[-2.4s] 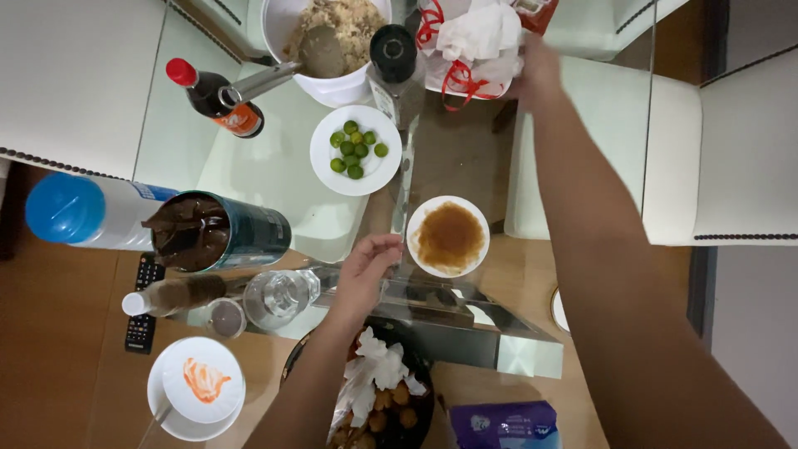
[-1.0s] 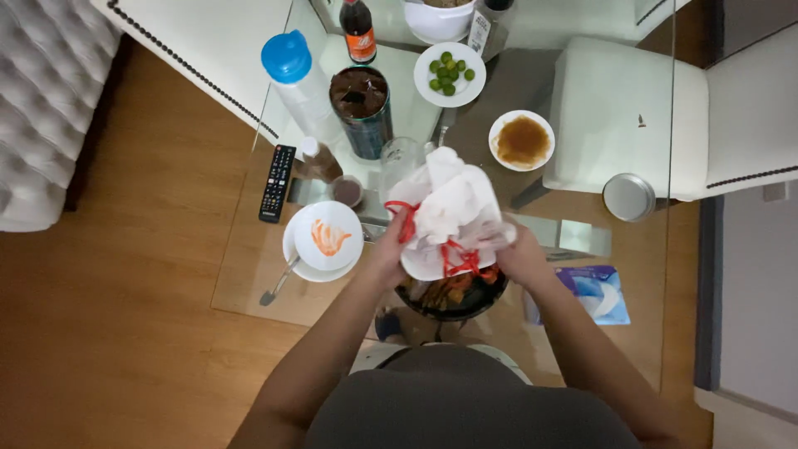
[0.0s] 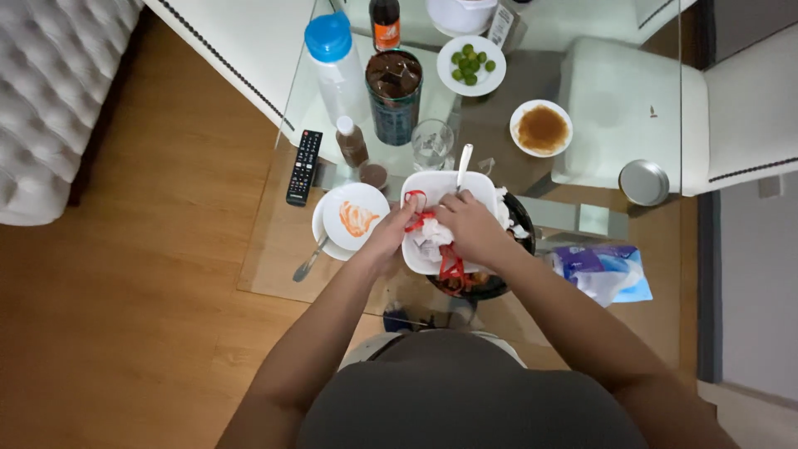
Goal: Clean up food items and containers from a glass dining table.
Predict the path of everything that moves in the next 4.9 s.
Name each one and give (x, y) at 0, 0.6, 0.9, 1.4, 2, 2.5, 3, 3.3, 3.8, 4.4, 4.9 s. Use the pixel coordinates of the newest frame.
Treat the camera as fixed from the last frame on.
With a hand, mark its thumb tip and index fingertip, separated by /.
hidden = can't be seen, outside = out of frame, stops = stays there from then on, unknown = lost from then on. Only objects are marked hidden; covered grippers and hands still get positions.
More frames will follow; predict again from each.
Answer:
white square bowl: (446, 218) (417, 215) (383, 217) (445, 243) (449, 252) (424, 254) (313, 271) (244, 291) (249, 310) (257, 279) (252, 294)
bunch of tissues and plastic with red ties: (439, 237) (479, 224) (474, 236) (499, 223) stops
metal spoon: (463, 170) (520, 177) (506, 187) (513, 187) (523, 187) (524, 179) (335, 272) (269, 284) (267, 302) (275, 269) (269, 286)
left hand: (413, 197)/(429, 203) (384, 196)/(395, 198) (349, 205)/(354, 211) (403, 216)/(415, 222) (424, 240)/(420, 233) (397, 247)/(392, 235) (279, 289)/(296, 273) (204, 322)/(224, 299) (213, 339)/(225, 324) (230, 306)/(240, 288) (222, 321)/(233, 304)
right hand: (447, 253)/(428, 212) (488, 221)/(485, 199) (482, 245)/(474, 212) (515, 174)/(522, 174) (531, 167)/(539, 167) (588, 140)/(587, 145) (378, 257)/(381, 255) (348, 234)/(343, 228) (317, 248)/(313, 243) (460, 292)/(443, 251) (391, 232)/(397, 223)

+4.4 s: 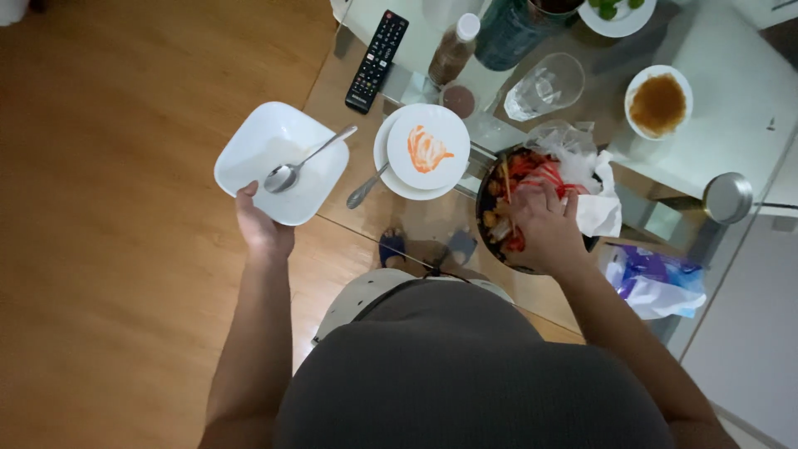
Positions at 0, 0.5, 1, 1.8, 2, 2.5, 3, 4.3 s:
white square bowl: (282, 163) (272, 179) (313, 170) (357, 161) stops
metal spoon: (308, 160) (297, 176) (336, 168) (391, 155) (355, 143) (317, 164) (334, 174) (351, 161)
white saucer with orange sauce smear: (428, 147) (425, 133) (445, 138) (471, 137) (447, 141) (372, 150) (361, 151) (361, 151)
round white bowl: (420, 155) (417, 141) (436, 147) (463, 147) (440, 151) (366, 160) stops
metal utensil with broad handle: (367, 187) (362, 173) (382, 178) (405, 195) (389, 200) (319, 216) (366, 221) (366, 221)
thin wooden skewer: (506, 181) hidden hidden hidden hidden hidden hidden (525, 185)
left hand: (251, 186)/(262, 168) (238, 200)/(250, 183) (264, 181)/(279, 176) (392, 159)/(393, 151) (354, 149)/(351, 145) (310, 184)/(308, 177) (343, 207)/(343, 203) (363, 183)/(360, 164)
right hand: (508, 248)/(506, 199) (446, 159)/(453, 151) (466, 166)/(463, 155) (497, 170)/(488, 165) (478, 171)/(472, 166) (405, 168)/(404, 162) (421, 170)/(429, 162) (514, 210)/(524, 206)

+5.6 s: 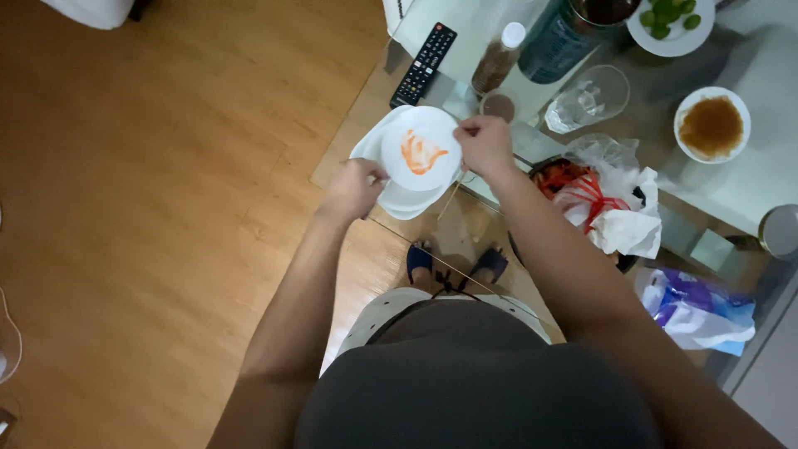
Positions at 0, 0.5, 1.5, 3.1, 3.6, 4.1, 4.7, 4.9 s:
clear plastic lid with Potluck label: hidden hidden hidden hidden hidden outside outside (732, 145)
left hand: (378, 185)/(386, 185) (375, 187)/(378, 181) (521, 197)/(519, 186) (650, 168)/(655, 158) (631, 182)/(637, 173) (619, 188)/(623, 177) (512, 208)/(499, 197) (499, 233)/(485, 213)
right hand: (456, 131)/(459, 126) (465, 199)/(455, 183) (583, 209)/(579, 187) unknown

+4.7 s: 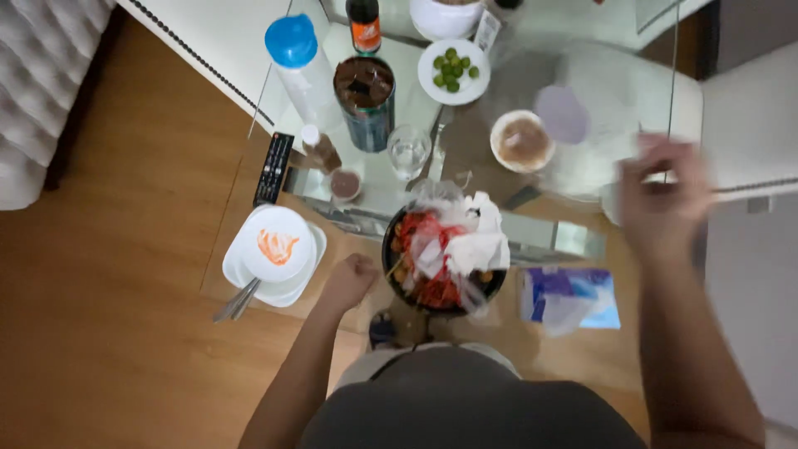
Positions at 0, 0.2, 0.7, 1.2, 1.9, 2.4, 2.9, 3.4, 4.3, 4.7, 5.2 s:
bunch of tissues and plastic with red ties: (451, 243) (451, 243) (451, 243) (451, 243) (451, 243) (451, 243) (451, 243) (451, 243) (451, 243) (451, 243) (423, 262)
round black food tray: (444, 256) (444, 256) (444, 256) (444, 256) (444, 256) (444, 256) (444, 256) (444, 256) (444, 256) (444, 256) (416, 273)
clear plastic lid with Potluck label: (561, 118) (479, 177) (466, 206) (460, 235) (443, 258) (445, 260) (450, 261) (459, 253) (452, 256) (446, 259) (419, 265)
thin wooden skewer: (354, 315) (354, 315) (354, 315) (354, 315) (354, 315) (354, 315) (354, 315) (354, 315) (354, 315) (354, 315) (374, 316)
left hand: (376, 270)/(368, 261) (378, 295)/(366, 278) (364, 299)/(352, 298) (420, 264)/(410, 263) (398, 256)/(387, 248) (352, 254)/(345, 257) (351, 251)/(344, 252) (413, 256)/(412, 266) (424, 253)/(397, 232) (417, 259)/(392, 239) (390, 271)/(380, 253)
right hand: (633, 156)/(645, 137) (518, 226)/(505, 213) (500, 259)/(500, 249) (479, 301)/(485, 302) (433, 332)/(437, 326) (435, 337)/(439, 316) (442, 333)/(446, 314) (462, 330)/(476, 310) (437, 333)/(439, 308) (456, 275)/(482, 246) (540, 226)/(575, 204)

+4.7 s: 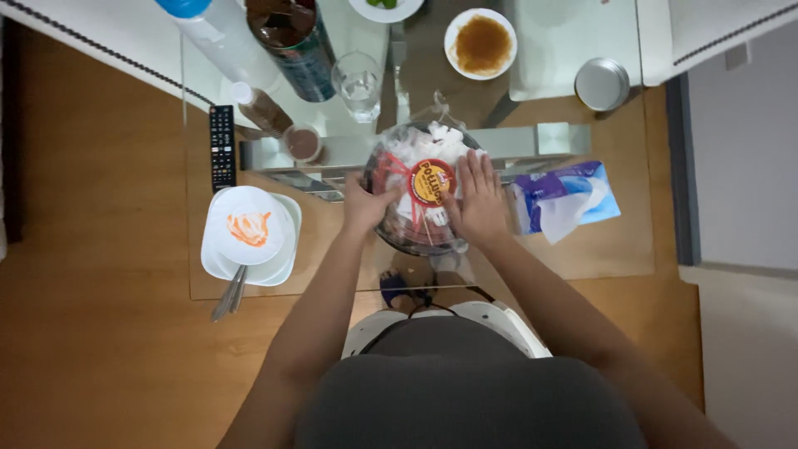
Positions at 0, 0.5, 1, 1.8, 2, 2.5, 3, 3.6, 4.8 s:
bunch of tissues and plastic with red ties: (426, 178) (404, 192) (378, 201) (224, 209) (199, 225) (178, 232) (176, 228) (118, 277) outside
round black food tray: (426, 192) (403, 205) (379, 214) (249, 217) (234, 232) (216, 233) (217, 228) (164, 270) outside
clear plastic lid with Potluck label: (430, 183) (405, 197) (377, 207) (247, 208) (230, 221) (215, 223) (216, 218) (158, 259) outside
round gold tin lid with silver underside: (602, 84) (602, 84) (589, 92) outside outside (208, 3) (213, 8) outside outside
tall dark green tin can: (294, 46) (294, 46) (294, 46) (294, 46) (294, 46) (294, 46) (278, 44) outside (123, 329)
thin wooden skewer: (426, 229) (408, 242) (388, 256) (265, 262) (245, 276) (227, 278) (229, 272) (192, 298) hidden
left hand: (400, 191)/(370, 178) (375, 210)/(361, 196) (339, 224)/(337, 210) (211, 250)/(220, 237) (194, 265)/(205, 250) (184, 269)/(193, 255) (188, 268)/(197, 250) (147, 316)/(151, 299) outside
right hand: (444, 196)/(464, 159) (521, 121)/(555, 86) (559, 100)/(623, 56) (312, 4)/outside (222, 9)/outside (240, 40)/outside (248, 65)/outside outside (118, 355)/(18, 306)

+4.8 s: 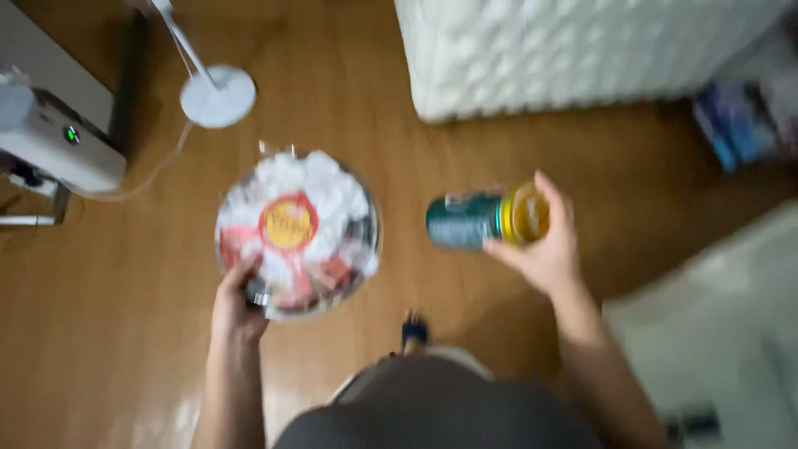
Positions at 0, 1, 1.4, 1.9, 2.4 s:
bunch of tissues and plastic with red ties: (294, 222) (318, 217) (321, 215) (348, 237) (355, 218)
round black food tray: (298, 237) (319, 231) (322, 228) (347, 249) (358, 228)
clear plastic lid with Potluck label: (289, 223) (314, 218) (314, 215) (341, 236) (349, 218)
round gold tin lid with silver underside: (526, 213) (461, 201) (464, 227) (544, 258) (548, 239)
tall dark green tin can: (474, 220) (434, 219) (429, 245) (510, 268) (512, 251)
thin wooden skewer: hidden (344, 256) (342, 251) (367, 272) (379, 255)
left hand: (255, 260)/(261, 250) (281, 245)/(282, 236) (281, 243)/(291, 235) (314, 264)/(318, 256) (323, 246)/(333, 243)
right hand: (490, 248)/(538, 184) (447, 237)/(462, 170) (447, 262)/(465, 198) (521, 287)/(551, 226) (525, 269)/(560, 216)

